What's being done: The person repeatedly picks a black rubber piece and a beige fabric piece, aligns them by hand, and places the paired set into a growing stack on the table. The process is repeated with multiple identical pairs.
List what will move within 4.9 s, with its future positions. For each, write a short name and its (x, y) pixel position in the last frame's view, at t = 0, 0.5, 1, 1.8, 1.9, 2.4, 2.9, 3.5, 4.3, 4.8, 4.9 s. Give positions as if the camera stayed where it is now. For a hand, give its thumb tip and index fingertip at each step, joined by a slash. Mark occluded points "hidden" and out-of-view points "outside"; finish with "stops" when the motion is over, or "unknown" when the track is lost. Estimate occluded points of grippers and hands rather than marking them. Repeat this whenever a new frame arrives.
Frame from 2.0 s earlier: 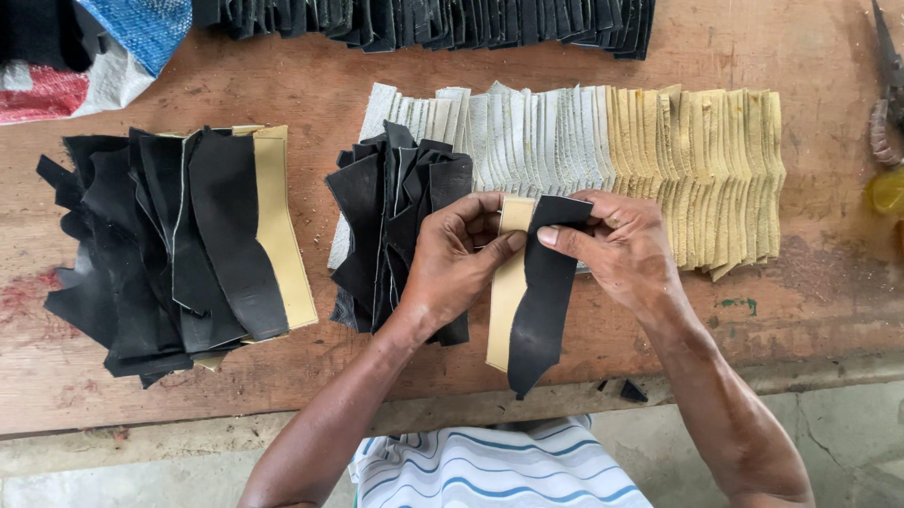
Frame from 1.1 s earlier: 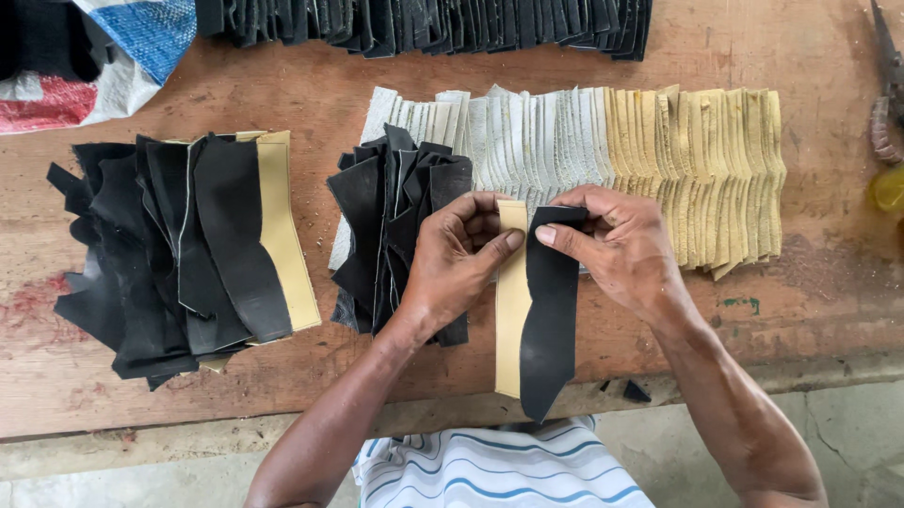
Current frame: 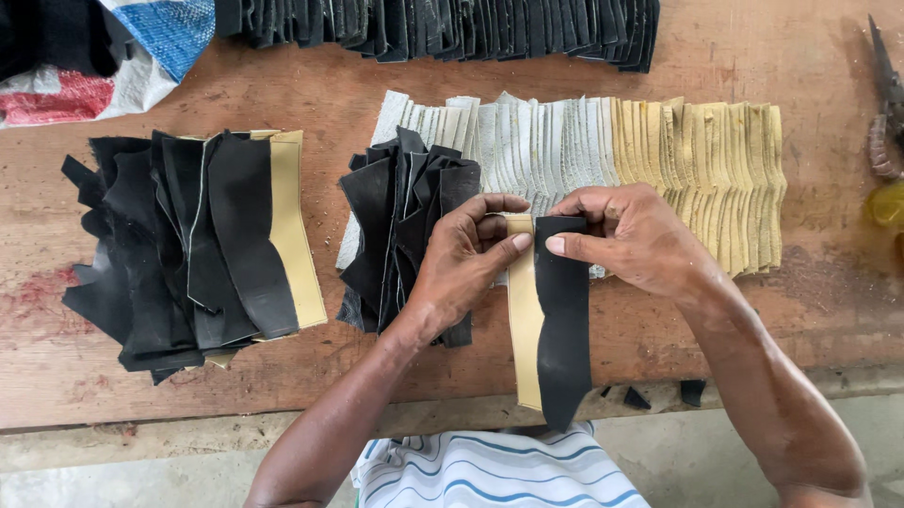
joined black and beige piece: (552, 317) (552, 313) (563, 329) (568, 310) (567, 312) (569, 319) (572, 324) (570, 323) (569, 318) (568, 328) (572, 311)
left hand: (529, 238)/(528, 207) (528, 242)/(526, 210) (528, 248)/(529, 219) (531, 243)/(537, 228) (529, 237)/(537, 229) (531, 240)/(537, 234) (531, 244)/(537, 238) (536, 244)/(541, 244) (534, 246)/(543, 237) (532, 249)/(538, 242) (540, 245)/(547, 234)

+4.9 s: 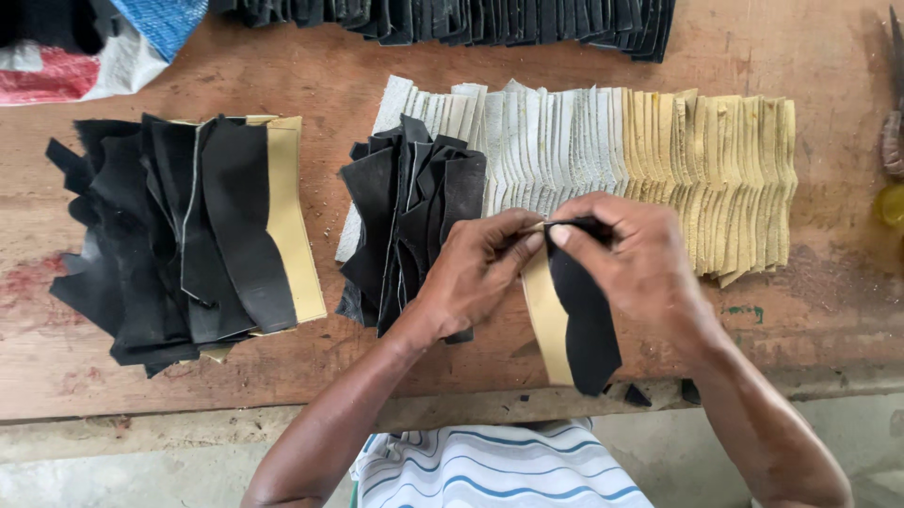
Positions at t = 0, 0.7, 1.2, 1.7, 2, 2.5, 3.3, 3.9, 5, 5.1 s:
joined black and beige piece: (575, 308) (567, 317) (571, 318) (576, 292) (570, 304) (546, 290) (419, 218) (290, 194) (270, 229) (270, 229)
black rubber piece: (463, 205) (463, 205) (463, 205) (463, 205) (463, 205) (463, 205) (463, 205) (463, 205) (467, 260) (522, 400)
left hand: (544, 240)/(551, 229) (543, 236)/(556, 234) (545, 243)/(554, 238) (537, 240)/(542, 205) (543, 238)/(538, 225) (496, 195)/(518, 214) (337, 313)/(291, 297) (336, 268)/(324, 206) (443, 306)/(451, 204) (434, 284)/(461, 208)
right hand: (563, 236)/(557, 224) (569, 250)/(568, 236) (567, 248)/(568, 236) (579, 239)/(575, 216) (570, 252)/(569, 234) (543, 238)/(543, 225) (486, 145)/(479, 96) (351, 105)/(330, 68) (521, 318)/(515, 302) (555, 407)/(558, 393)

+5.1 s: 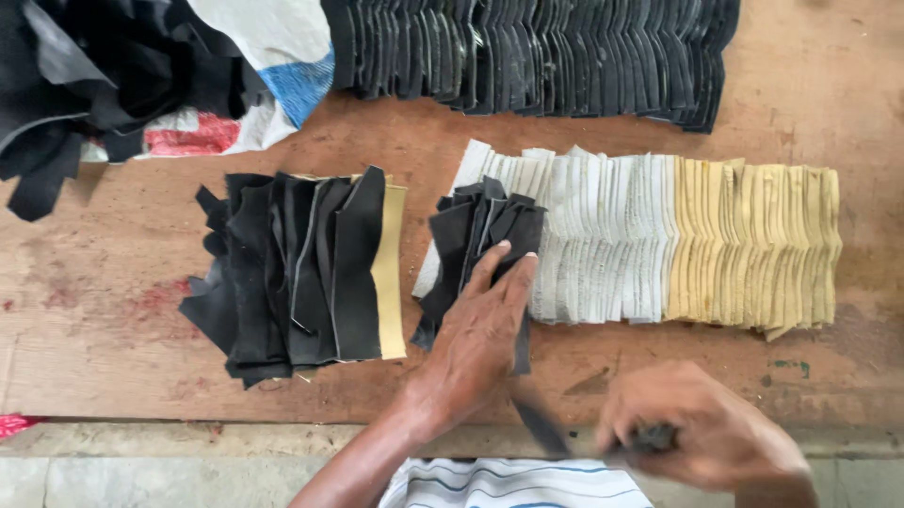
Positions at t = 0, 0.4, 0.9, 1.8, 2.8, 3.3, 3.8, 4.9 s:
black rubber piece: (579, 435) (590, 336) (629, 333) (705, 377) (705, 377) (705, 377) (705, 377) (720, 377)
bundle of beige fabric strips: hidden hidden (840, 251) (810, 248) (886, 240) outside (807, 329) (617, 266)
left hand: (496, 321)/(526, 255) (565, 320)/(561, 271) (627, 314)/(636, 296) (742, 347)/(760, 255) (724, 353)/(771, 278) (730, 353)/(804, 289) (676, 313)/(716, 275) (694, 406)/(707, 346)
right hand: (609, 444)/(613, 431) (597, 344)/(613, 303) (680, 295)/(698, 248) (751, 286)/(809, 244) (858, 285)/outside outside outside/(763, 292) (748, 342)/(739, 322)

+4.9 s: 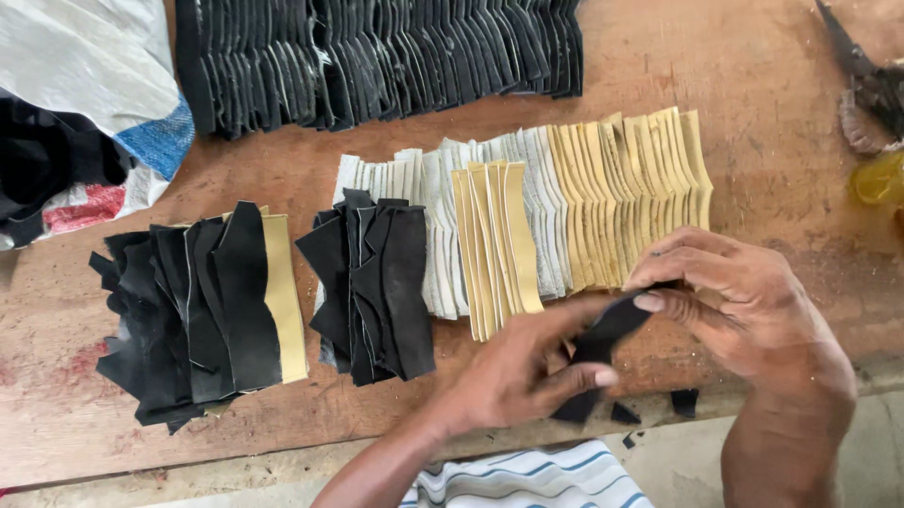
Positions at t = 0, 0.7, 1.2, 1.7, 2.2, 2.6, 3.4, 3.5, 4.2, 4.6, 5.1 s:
black rubber piece: (599, 346) (476, 280) (459, 289) (445, 290) (445, 286) (490, 285) (490, 283) (501, 278) (504, 267) (502, 275) (501, 253)
bundle of beige fabric strips: (496, 248) (496, 248) (496, 248) (515, 256) (654, 262) (563, 269) (561, 261) stops
beige fabric strip: hidden hidden hidden hidden (619, 274) (543, 277) (550, 279) (551, 278) (554, 276) (558, 286) (695, 436)
left hand: (599, 378)/(614, 312) (484, 267)/(487, 244) (454, 268)/(461, 253) (436, 267)/(440, 244) (433, 265)/(442, 237) (486, 267)/(503, 244) (488, 244)/(488, 233) (495, 238)/(500, 235) (540, 234)/(543, 212) (551, 241)/(543, 217) (526, 212)/(520, 192)
right hand: (644, 302)/(630, 284) (554, 256)/(516, 233) (572, 228)/(494, 209) (545, 259)/(474, 258) (633, 289)/(657, 242) (544, 290)/(584, 228) (553, 224)/(546, 223) (558, 224)/(558, 219) (564, 238)/(566, 234) (576, 272)/(578, 265) (649, 348)/(654, 326)

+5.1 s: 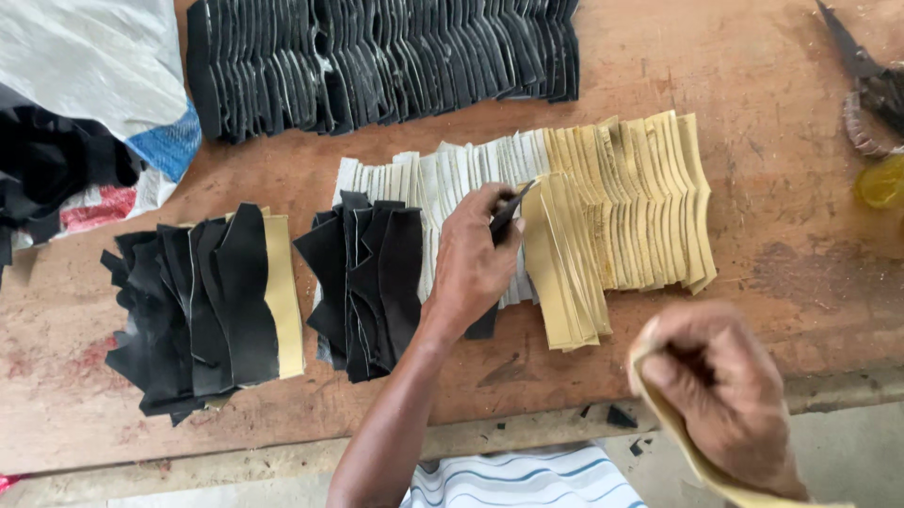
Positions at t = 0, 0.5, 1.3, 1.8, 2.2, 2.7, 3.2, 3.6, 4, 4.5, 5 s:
black rubber piece: (494, 254) (489, 287) (488, 277) (471, 246) (487, 248) (506, 263) (507, 266) (510, 269) stops
beige fabric strip: (685, 440) (599, 334) (577, 284) (568, 268) (567, 262) (555, 258) (559, 271) (559, 277) (560, 277) (558, 277) (556, 288)
left hand: (521, 215)/(515, 195) (501, 242)/(508, 223) (495, 262)/(490, 217) (471, 224)/(485, 229) (488, 244)/(475, 235) (510, 274)/(503, 227) (513, 277)/(503, 230) (517, 282)/(508, 233) (518, 283)/(508, 232) (517, 281)/(509, 232) (516, 274)/(474, 201)
right hand: (641, 351)/(646, 329) (580, 275)/(567, 271) (588, 262)/(578, 217) (566, 282)/(565, 220) (564, 257)/(564, 221) (558, 257)/(553, 231) (557, 264)/(556, 243) (557, 269)/(554, 246) (557, 268)/(554, 246) (553, 269)/(551, 248) (548, 276)/(549, 247)

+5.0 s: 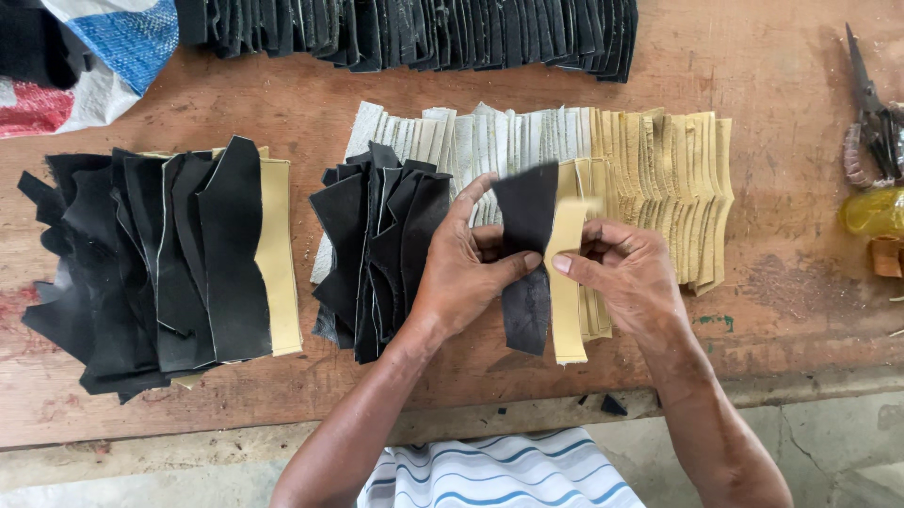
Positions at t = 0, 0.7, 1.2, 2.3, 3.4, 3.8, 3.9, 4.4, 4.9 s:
black rubber piece: (525, 258) (524, 261) (515, 260) (510, 273) (515, 280) (509, 280) (512, 281) (513, 285) (518, 300)
beige fabric strip: (565, 275) (561, 279) (544, 284) (546, 291) (555, 286) (545, 288) (550, 293) (550, 300) (554, 307)
left hand: (535, 258)/(494, 173) (540, 257)/(534, 215) (537, 254)/(530, 216) (529, 248)/(523, 229) (536, 253)/(529, 223) (531, 251)/(526, 223) (530, 245)/(526, 225) (533, 251)/(524, 237) (535, 263)/(532, 227)
right hand: (560, 262)/(562, 232) (549, 259)/(544, 237) (555, 250)/(555, 237) (548, 255)/(548, 243) (565, 217)/(559, 226) (558, 234)/(555, 231) (555, 245)/(551, 229) (556, 248)/(557, 234) (557, 250)/(552, 247)

